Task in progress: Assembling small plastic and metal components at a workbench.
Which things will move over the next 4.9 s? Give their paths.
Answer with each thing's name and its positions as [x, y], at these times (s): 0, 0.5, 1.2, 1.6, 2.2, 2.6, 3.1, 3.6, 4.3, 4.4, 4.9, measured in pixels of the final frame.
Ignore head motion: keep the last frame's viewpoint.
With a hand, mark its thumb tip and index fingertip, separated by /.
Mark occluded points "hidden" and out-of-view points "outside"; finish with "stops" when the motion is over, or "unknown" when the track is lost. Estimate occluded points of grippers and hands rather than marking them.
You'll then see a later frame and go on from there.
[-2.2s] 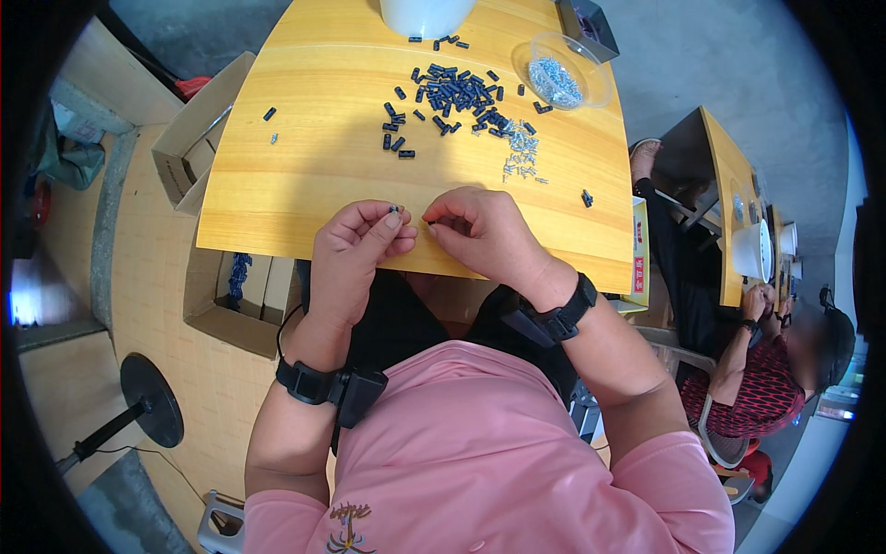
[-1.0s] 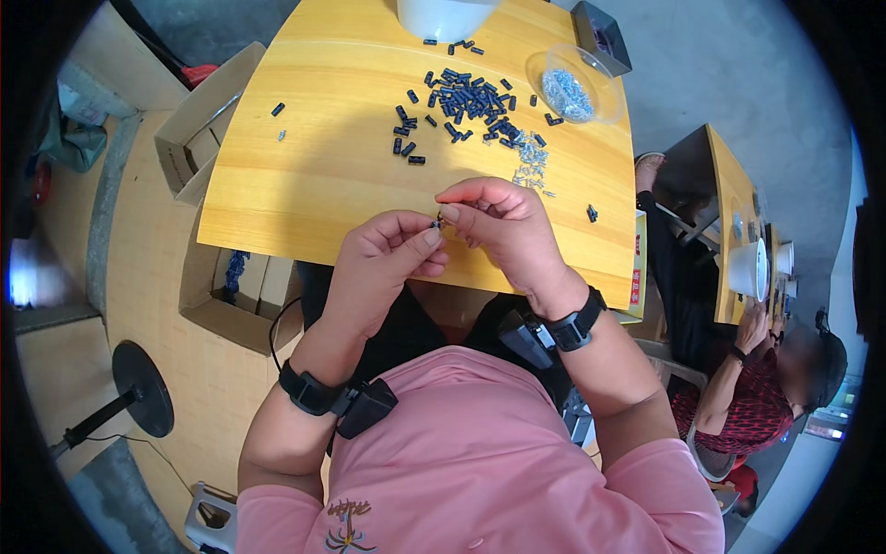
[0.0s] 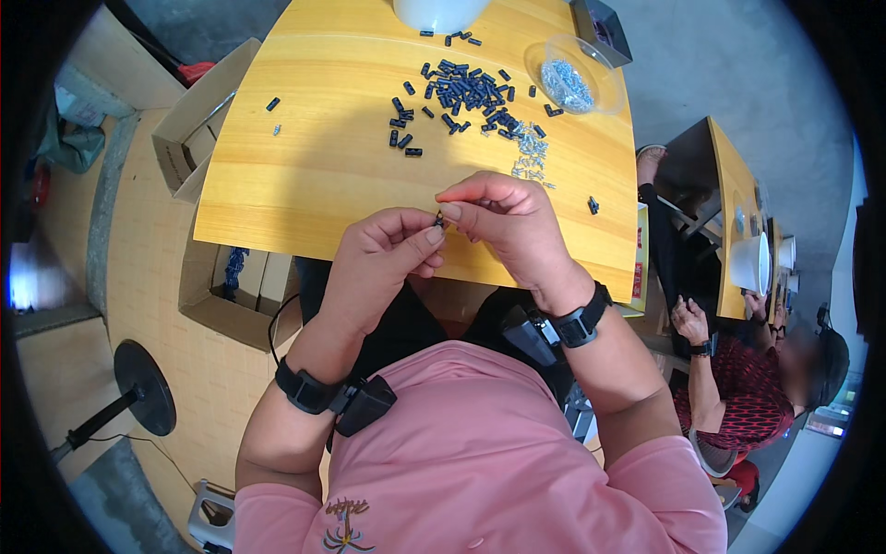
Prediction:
black plastic housing with metal insert: [439, 223] [442, 221] [451, 233] [444, 218] [450, 259] [441, 287] [444, 283] [444, 274] hidden hidden hidden
left hand: [434, 230]/[439, 223] [435, 225]/[441, 221] [449, 236]/[452, 235] [434, 219]/[445, 223] [442, 259]/[456, 264] [431, 282]/[444, 287] [436, 282]/[447, 287] [438, 273]/[448, 274] [271, 275]/[281, 276] [229, 273]/[238, 273] [246, 194]/[248, 178]
right hand: [448, 212]/[442, 200] [452, 213]/[448, 202] [458, 225]/[455, 209] [446, 249]/[449, 210] [450, 281]/[455, 252] [448, 291]/[455, 264] [447, 292]/[462, 274] [450, 287]/[462, 277] [455, 287]/[468, 276] [452, 279]/[466, 271] [458, 233]/[464, 229]

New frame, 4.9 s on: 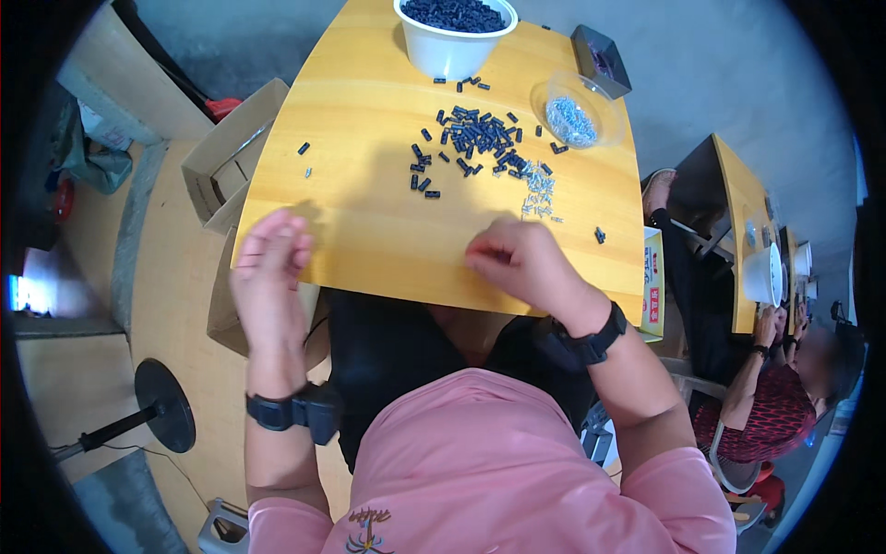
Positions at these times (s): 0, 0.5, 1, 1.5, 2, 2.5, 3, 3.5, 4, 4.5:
black plastic housing: hidden [460, 163] [461, 258] [467, 270] [466, 285] stops
left hand: [282, 230]/[283, 216] [421, 257]/[425, 246] [451, 252]/[458, 250] [460, 276]/[464, 261] [458, 286]/[465, 275] stops
right hand: [474, 267]/[480, 264] [465, 171]/[473, 169] [465, 270]/[467, 260] [481, 271]/[484, 263] [473, 295]/[472, 276] stops

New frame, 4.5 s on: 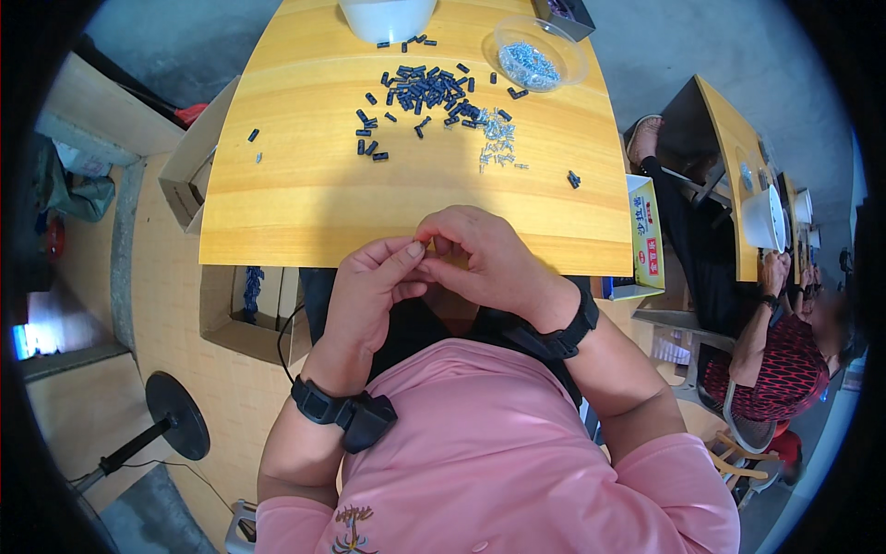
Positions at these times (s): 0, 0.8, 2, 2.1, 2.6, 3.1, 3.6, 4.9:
black plastic housing: [424, 245] hidden hidden hidden [402, 214] [393, 207] [390, 208] [429, 225]
small metal spring clip: hidden hidden hidden hidden hidden hidden [451, 130] [437, 218]
left hand: [412, 243]/[424, 243] [411, 245]/[424, 243] [414, 222]/[423, 220] [416, 222]/[426, 219] [397, 220]/[407, 213] [389, 214]/[398, 204] [384, 214]/[395, 204] [423, 231]/[432, 221]
right hand: [430, 263]/[430, 240] [433, 267]/[429, 244] [425, 247]/[428, 225] [429, 243]/[432, 222] [449, 231]/[455, 214] [461, 146]/[466, 148] [461, 130]/[462, 128] [451, 217]/[436, 212]

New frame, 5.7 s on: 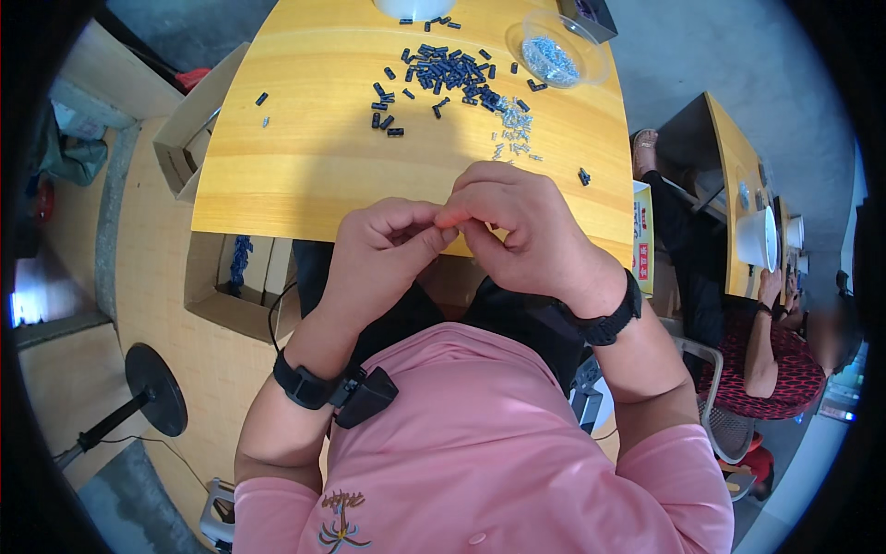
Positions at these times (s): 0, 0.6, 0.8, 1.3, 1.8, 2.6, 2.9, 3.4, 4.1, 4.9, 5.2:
black plastic housing: [451, 230] [455, 243] [456, 247] [455, 248] [454, 248] [448, 253] hidden hidden hidden hidden [437, 213]
small metal spring clip: [455, 227] [458, 237] [459, 241] [454, 245] [455, 241] [452, 249] hidden hidden hidden hidden [443, 208]
left hand: [449, 231]/[450, 219] [448, 236]/[451, 223] [451, 244]/[454, 234] [452, 252]/[453, 244] [451, 259]/[455, 240] [443, 259]/[448, 246] [442, 260]/[446, 248] [440, 259]/[444, 247] [438, 260]/[444, 250] [441, 228]/[446, 223] [428, 215]/[436, 209]
right hand: [471, 221]/[452, 219] [476, 230]/[458, 228] [473, 240]/[450, 237] [465, 249]/[440, 243] [470, 243]/[448, 239] [463, 249]/[447, 246] [460, 256]/[453, 254] [457, 254]/[452, 253] [455, 258]/[449, 258] [449, 233]/[439, 227] [464, 214]/[453, 202]

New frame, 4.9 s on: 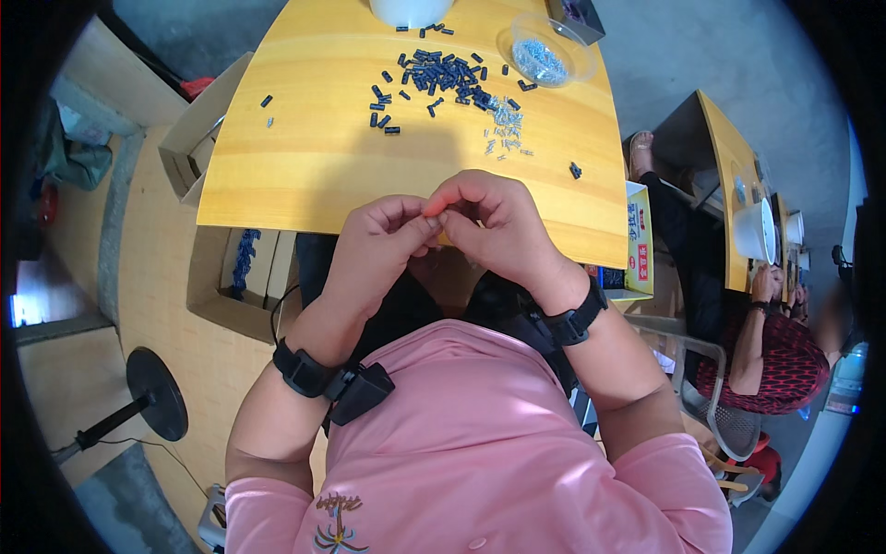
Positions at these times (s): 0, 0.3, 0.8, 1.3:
left hand: [436, 217]/[442, 214] [423, 204]/[431, 201] [421, 193]/[434, 190] [421, 203]/[432, 202]
right hand: [444, 222]/[434, 216] [458, 204]/[447, 192] [443, 214]/[440, 186] [458, 216]/[460, 199]

